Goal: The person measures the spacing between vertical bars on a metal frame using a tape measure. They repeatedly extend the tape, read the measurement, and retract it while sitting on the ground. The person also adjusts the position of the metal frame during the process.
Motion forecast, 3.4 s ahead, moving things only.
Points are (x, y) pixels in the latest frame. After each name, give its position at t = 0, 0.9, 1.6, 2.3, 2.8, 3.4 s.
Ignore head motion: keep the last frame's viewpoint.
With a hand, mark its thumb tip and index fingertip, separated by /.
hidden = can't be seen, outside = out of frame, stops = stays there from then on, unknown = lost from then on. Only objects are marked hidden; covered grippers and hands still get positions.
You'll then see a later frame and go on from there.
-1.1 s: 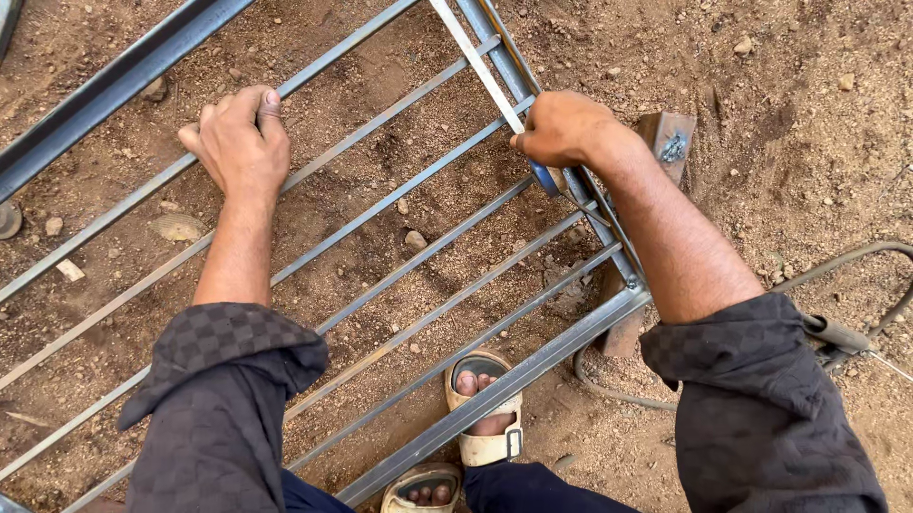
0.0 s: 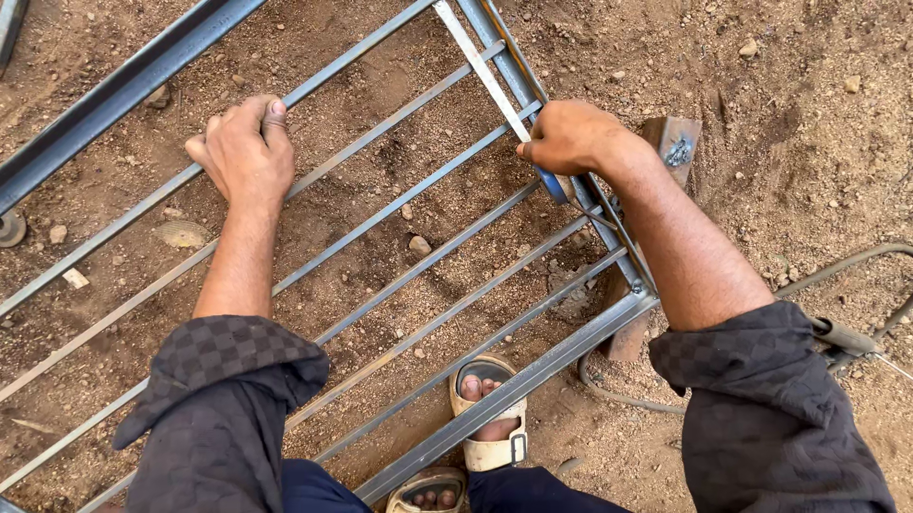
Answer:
blue tape measure: (555, 182) (557, 182) (559, 184) (521, 123) (520, 105) (651, 315)
left hand: (276, 105)/(274, 104) (275, 104)/(272, 105) (275, 104)/(272, 105) (278, 111)/(282, 111) stops
right hand: (519, 151)/(542, 160) (519, 150)/(544, 158) (521, 151)/(544, 158) (487, 91)/(515, 108) (475, 72)/(503, 86) (622, 273)/(626, 286)

